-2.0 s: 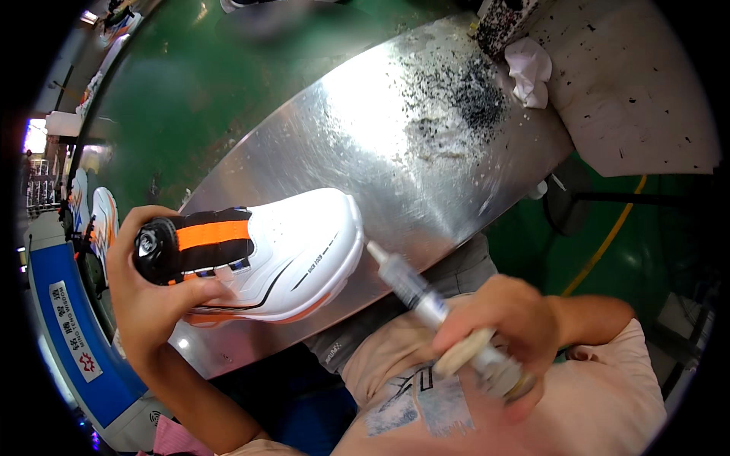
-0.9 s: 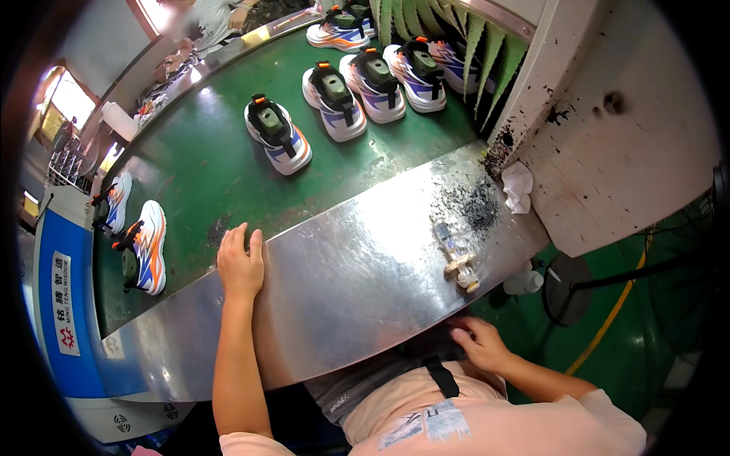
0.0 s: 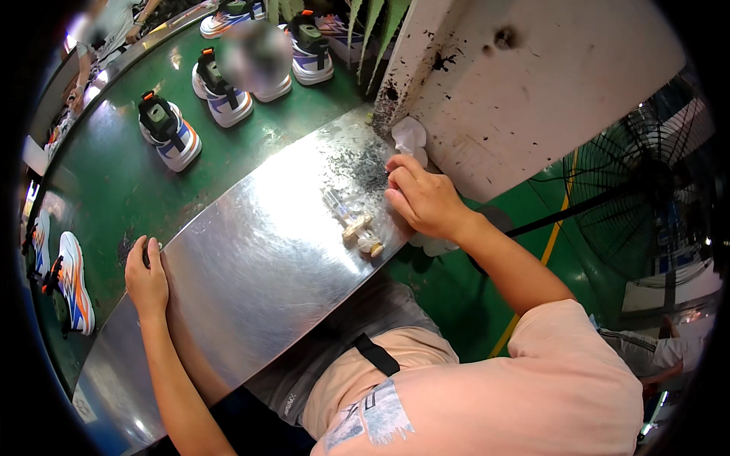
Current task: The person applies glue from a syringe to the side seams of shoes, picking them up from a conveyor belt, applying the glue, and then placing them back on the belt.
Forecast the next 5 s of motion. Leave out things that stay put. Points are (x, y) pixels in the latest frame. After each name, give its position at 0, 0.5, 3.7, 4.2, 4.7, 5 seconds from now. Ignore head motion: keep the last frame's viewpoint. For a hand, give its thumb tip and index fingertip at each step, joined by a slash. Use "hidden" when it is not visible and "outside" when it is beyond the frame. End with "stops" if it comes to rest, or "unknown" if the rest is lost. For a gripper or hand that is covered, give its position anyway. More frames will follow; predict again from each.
glue syringe with taped grip: (351, 225) (351, 225) (351, 225) (325, 220) (387, 192) (387, 184)
right hand: (394, 192)/(398, 181) (405, 178)/(408, 170) (373, 145)/(368, 149) (309, 246)/(307, 221) (383, 206)/(362, 175) (372, 203)/(363, 176)

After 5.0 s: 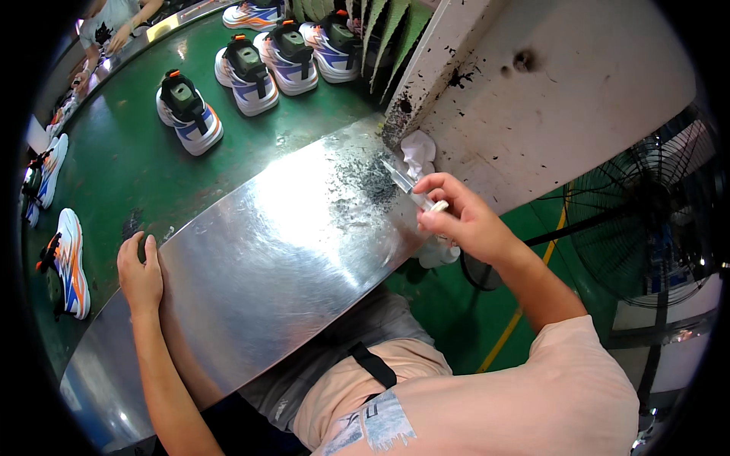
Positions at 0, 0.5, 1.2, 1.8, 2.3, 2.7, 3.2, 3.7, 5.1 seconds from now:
glue syringe with taped grip: (419, 196) (431, 183) (421, 211) (366, 208) (353, 219) (348, 220) (353, 216) (353, 217) (343, 219)
white, orange and blue sneaker: (68, 264) (68, 264) (68, 264) (68, 264) (68, 264) (68, 264) (68, 264) (68, 264) (75, 278)
left hand: (146, 237)/(138, 232) (147, 236)/(139, 232) (149, 235)/(142, 232) (172, 229)/(164, 230) (181, 233)/(173, 233) (178, 235)/(174, 238) (176, 236)/(174, 240) (175, 237)/(175, 244) (56, 307)/(73, 316)
right hand: (431, 220)/(418, 191) (476, 164)/(421, 166) (427, 232)/(421, 204) (358, 259)/(354, 202) (341, 260)/(339, 211) (336, 261)/(336, 213) (338, 260)/(339, 211) (340, 258)/(339, 209) (335, 265)/(332, 210)

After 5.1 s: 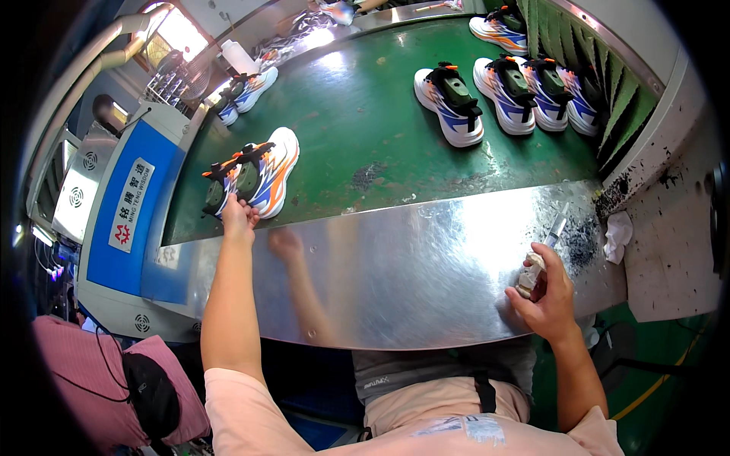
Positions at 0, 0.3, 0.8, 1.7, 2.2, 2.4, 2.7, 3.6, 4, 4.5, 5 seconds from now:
glue syringe with taped grip: (540, 258) (534, 262) (590, 274) (525, 221) (343, 243) (349, 240) (333, 250) (462, 330) (498, 365) (480, 358) (449, 333)
white, orange and blue sneaker: (269, 173) (277, 203) (379, 252) (404, 308) (444, 313) (457, 311) (458, 311) (390, 313) (366, 312) (341, 312) (357, 283)
left hand: (231, 182)/(246, 197) (230, 196)/(240, 217) (400, 336)/(417, 308) (439, 381)/(450, 370) (471, 394)/(482, 369) (487, 400)/(494, 362) (487, 402)/(496, 368) (421, 390)/(431, 379) (382, 375)/(392, 364) (332, 357)/(337, 340) (330, 311)/(347, 248)
right hand: (511, 292)/(536, 246) (506, 292)/(531, 246) (619, 289)/(584, 261) (669, 166)/(511, 196) (350, 93)/(319, 226) (342, 100)/(329, 225) (289, 105)/(331, 234) (581, 347)/(472, 321) (632, 376)/(499, 354) (607, 357)/(476, 352) (545, 354)/(439, 326)

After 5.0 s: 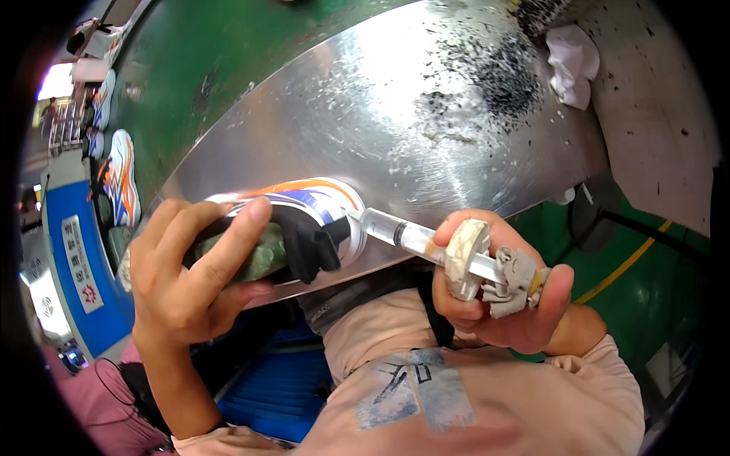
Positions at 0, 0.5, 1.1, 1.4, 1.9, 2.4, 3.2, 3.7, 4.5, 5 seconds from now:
glue syringe with taped grip: (443, 251) (447, 211) (466, 238) (525, 181) (584, 112) hidden hidden hidden (694, 123) (686, 90)
white, orange and blue sneaker: (285, 228) (315, 225) (378, 204) (420, 184) (574, 186) (697, 125) (694, 160) (686, 139) (646, 88) (594, 68)
left hand: (275, 279)/(247, 189) (269, 216)/(229, 150) (331, 125)/(299, 131) (396, 126)/(364, 87) (579, 212)/(593, 206) unknown
right hand: (602, 266)/(423, 232) (603, 265)/(428, 198) (540, 342)/(450, 220) (590, 171)/(514, 163) (601, 36)/(578, 106) unknown

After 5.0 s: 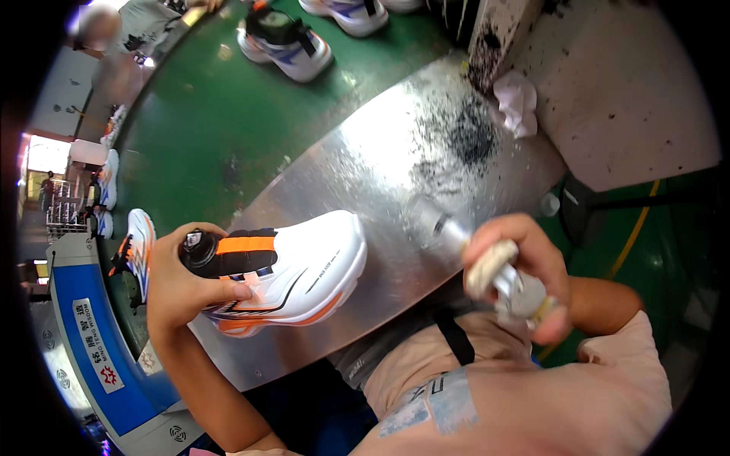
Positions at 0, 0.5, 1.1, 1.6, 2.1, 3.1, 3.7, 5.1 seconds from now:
glue syringe with taped grip: (473, 251) (413, 208) (394, 237) (380, 253) (374, 289) (123, 368) hidden hidden
white, orange and blue sneaker: (279, 271) (185, 96) (165, 115) stops
white, orange and blue sneaker: (137, 253) (137, 253) (130, 255) (152, 279) (188, 329) (282, 362) (421, 357) (450, 384)
left hand: (242, 291)/(219, 241) (205, 97)/(185, 72) (124, 269)/(103, 271) (140, 297)/(133, 297) (240, 396)/(185, 367) (363, 438)/(364, 437) unknown
right hand: (520, 353)/(455, 241) (403, 283)/(400, 210) (381, 293)/(377, 226) (372, 307)/(379, 231) (376, 320)/(374, 248) unknown

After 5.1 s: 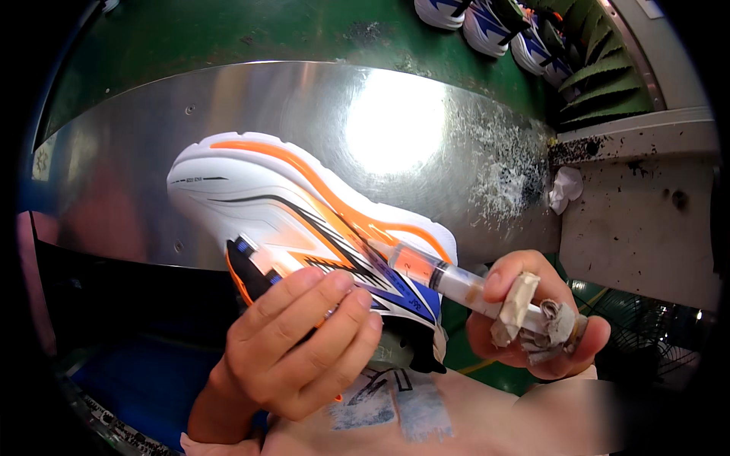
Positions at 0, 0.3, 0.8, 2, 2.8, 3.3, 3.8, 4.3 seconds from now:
glue syringe with taped grip: (477, 292) (498, 317) (455, 319) (145, 247) (280, 207) (133, 187) (156, 256) (208, 270)
white, orange and blue sneaker: (314, 234) (312, 238) (275, 281) (134, 213) (169, 198) (154, 221) (164, 247) (149, 224)
left hand: (351, 332)/(367, 325) (352, 344)/(333, 313) (311, 374)/(263, 307) (118, 176)/(112, 157) (177, 238)/(186, 193) (154, 274)/(143, 277) (154, 291)/(131, 286) (120, 242)/(102, 238)
right hand: (644, 328)/(483, 280) (625, 332)/(504, 307) (572, 328)/(450, 307) (143, 327)/(165, 235) (333, 209)/(278, 197) (131, 81)/(150, 176) (87, 231)/(190, 256) (245, 361)/(218, 267)

